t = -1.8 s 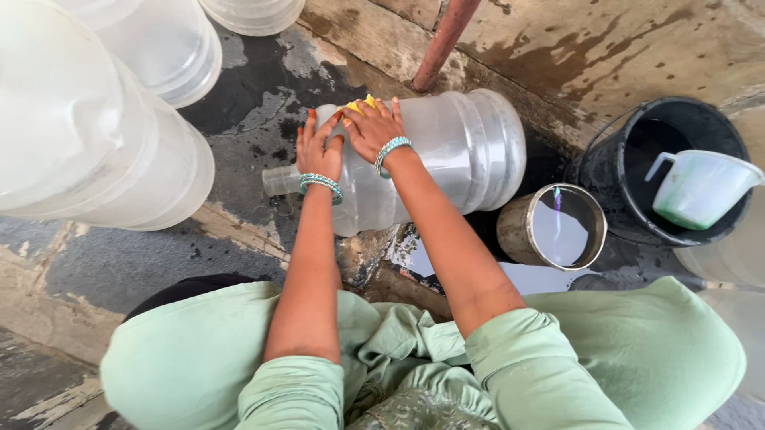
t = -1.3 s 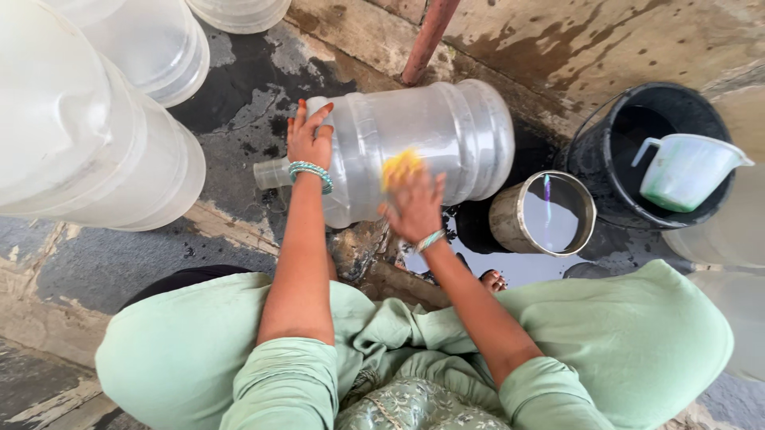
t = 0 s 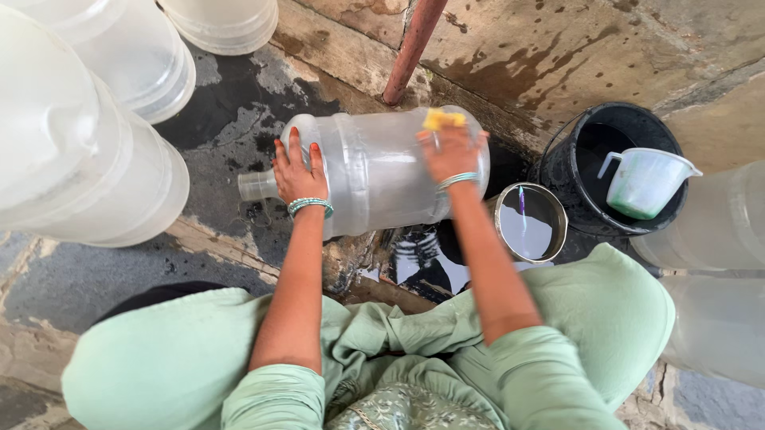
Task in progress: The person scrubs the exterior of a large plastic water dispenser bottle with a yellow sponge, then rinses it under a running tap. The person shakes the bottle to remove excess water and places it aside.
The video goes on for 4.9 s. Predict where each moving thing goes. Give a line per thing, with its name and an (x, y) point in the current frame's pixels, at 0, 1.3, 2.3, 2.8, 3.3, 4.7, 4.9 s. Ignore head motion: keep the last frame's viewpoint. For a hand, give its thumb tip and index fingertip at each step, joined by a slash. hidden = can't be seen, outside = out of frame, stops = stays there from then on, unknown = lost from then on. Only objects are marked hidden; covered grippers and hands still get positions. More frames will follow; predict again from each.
yellow sponge: (443, 121) (499, 159) (420, 129) (345, 135) (365, 188) (497, 157) (491, 148)
left hand: (315, 147)/(294, 131) (303, 147)/(288, 131) (327, 146)/(295, 130) (321, 141)/(297, 127) (321, 136)/(295, 123) (332, 164)/(288, 144) (328, 151)/(289, 138)
right hand: (420, 139)/(442, 122) (456, 181)/(497, 160) (396, 157)/(417, 137) (332, 172)/(336, 135) (351, 224)/(358, 185) (485, 146)/(488, 151) (444, 160)/(473, 140)

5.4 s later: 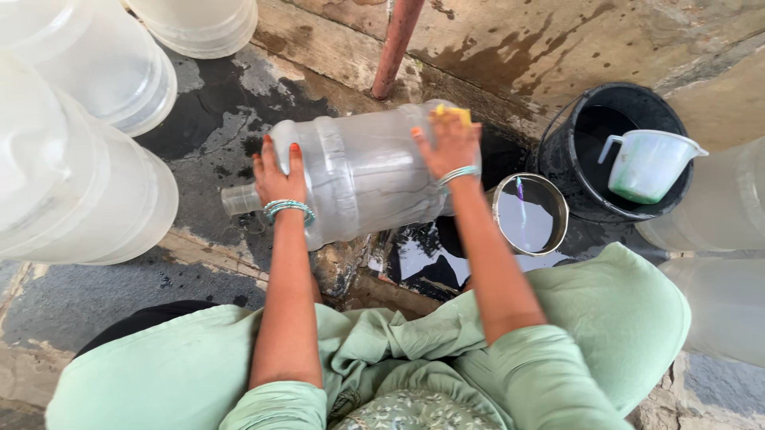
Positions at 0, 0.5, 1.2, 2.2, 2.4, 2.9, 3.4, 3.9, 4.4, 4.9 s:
large clear plastic water bottle: (368, 172) (372, 172) (376, 172) (369, 165) (370, 162) (378, 178) (383, 178) (384, 177) (375, 169) (369, 194)
yellow sponge: (452, 116) (411, 118) (344, 166) (485, 150) (482, 157) (378, 161) (422, 120) (351, 179) (493, 175) (475, 151)
left hand: (296, 146)/(266, 137) (296, 148)/(270, 138) (288, 143)/(275, 133) (250, 158)/(254, 146) (280, 170)/(255, 156) (293, 158)/(280, 143) (298, 155)/(292, 142) (293, 156)/(287, 141) (262, 165)/(257, 159) (297, 161)/(278, 145)
right hand: (413, 132)/(435, 107) (374, 144)/(404, 113) (331, 206)/(339, 161) (464, 172)/(484, 153) (467, 158)/(471, 156) (344, 217)/(370, 169) (381, 132)/(422, 115) (332, 223)/(335, 182) (465, 180)/(483, 181) (433, 164)/(471, 145)

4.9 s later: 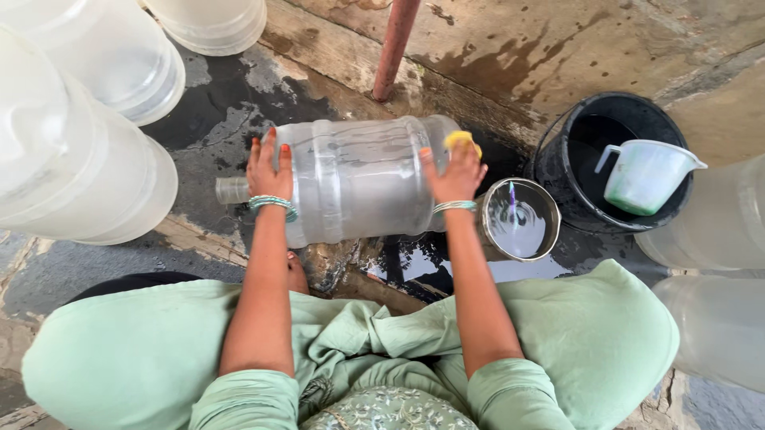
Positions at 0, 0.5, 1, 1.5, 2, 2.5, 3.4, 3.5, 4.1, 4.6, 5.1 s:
large clear plastic water bottle: (356, 182) (365, 177) (369, 170) (375, 167) (374, 176) (375, 192) (377, 186) (377, 183) (363, 187) (377, 185) (377, 176)
yellow sponge: (461, 143) (416, 122) (373, 165) (331, 208) (469, 145) (484, 148) (341, 132) (314, 127) (449, 148) (466, 189) (495, 161)
left hand: (286, 146)/(270, 131) (284, 143)/(278, 130) (286, 139)/(283, 129) (284, 136)/(282, 125) (299, 166)/(259, 151) (306, 164)/(288, 143) (308, 152)/(299, 136) (307, 151)/(294, 133) (299, 153)/(288, 138) (313, 155)/(295, 134) (308, 173)/(266, 162)
right hand: (420, 155)/(459, 138) (387, 135)/(412, 116) (306, 118)/(320, 119) (313, 247)/(315, 208) (441, 164)/(482, 146) (465, 144)/(484, 145) (331, 145)/(341, 134) (310, 149)/(311, 134) (417, 170)/(441, 155) (432, 210)/(462, 187) (469, 160)/(492, 165)

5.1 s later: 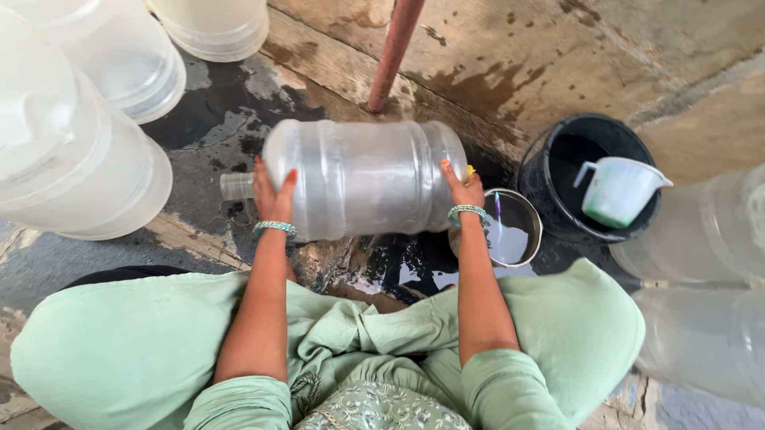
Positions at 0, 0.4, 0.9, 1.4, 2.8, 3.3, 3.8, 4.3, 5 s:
large clear plastic water bottle: (361, 179) (360, 178) (358, 181) (359, 179) (358, 161) (359, 136) (383, 169) (387, 141) (367, 120)
yellow sponge: (470, 171) (342, 179) (428, 198) (398, 134) (348, 95) (390, 132) (411, 100) (338, 77) (456, 109)
left hand: (295, 172)/(256, 160) (300, 162)/(260, 153) (301, 158)/(268, 146) (303, 158)/(278, 143) (256, 137)/(237, 127) (353, 124)/(326, 85) (388, 169)/(386, 130) (416, 148)/(394, 111) (377, 107)/(359, 63)
right hand: (446, 168)/(467, 176) (316, 233)/(342, 190) (385, 227)/(418, 207) (371, 150)/(397, 135) (332, 129)/(340, 103) (361, 181)/(378, 137) (397, 133)/(400, 99) (282, 136)/(323, 83) (444, 141)/(458, 117)

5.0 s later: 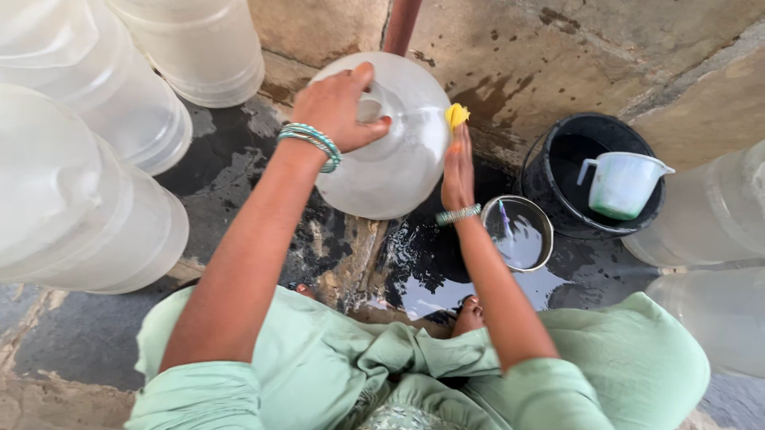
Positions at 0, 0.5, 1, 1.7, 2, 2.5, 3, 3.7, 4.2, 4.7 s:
large clear plastic water bottle: (377, 137) (384, 136) (386, 138) (354, 154) (348, 148) (377, 127) (488, 88) (387, 150) (424, 89) (507, 50)
yellow sponge: (457, 116) (450, 157) (442, 178) (437, 237) stops
left hand: (384, 124)/(362, 85) (372, 127)/(354, 96) (361, 138)/(354, 101) (296, 125)/(278, 106) (270, 53)/(247, 57) (303, 19)/(286, 16) outside outside (127, 44)/(146, 48) (214, 48)/(226, 61)
right hand: (449, 148)/(458, 122) (420, 194)/(442, 168) (418, 212)/(434, 187) (455, 176)/(431, 184) (466, 162)/(445, 162) (496, 185)/(474, 178) (582, 150)/(558, 131) (549, 171)/(528, 163) (609, 82)/(604, 112) outside

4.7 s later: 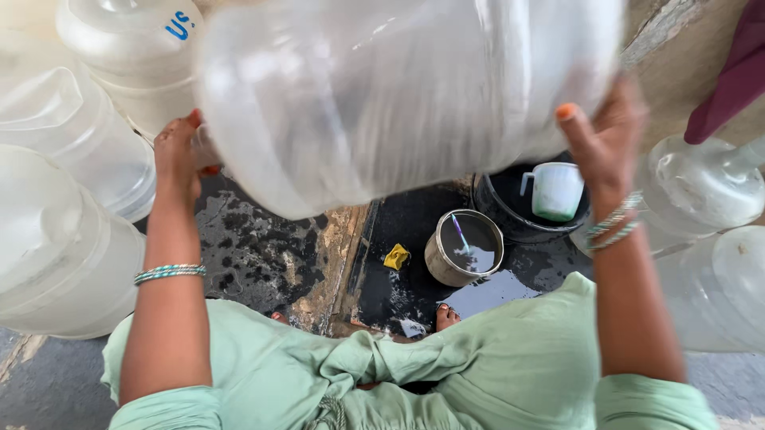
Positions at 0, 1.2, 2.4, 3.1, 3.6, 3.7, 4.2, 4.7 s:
large clear plastic water bottle: (400, 90) (370, 197) (394, 139) (386, 185) (380, 147) (389, 161) (386, 192) (402, 138)
left hand: (192, 117)/(203, 126) (201, 140)/(202, 179) (227, 134)/(225, 135) (225, 141)/(226, 171) (129, 111)/(127, 114) (141, 114)/(137, 123) (241, 161)/(227, 169) (153, 98)/(154, 117)
right hand: (559, 106)/(579, 72) (490, 164)/(484, 176) (524, 145)/(522, 136) (502, 146)/(502, 157) (633, 134)/(610, 109) (602, 137)/(575, 114) (497, 155)/(496, 161) (614, 142)/(588, 103)

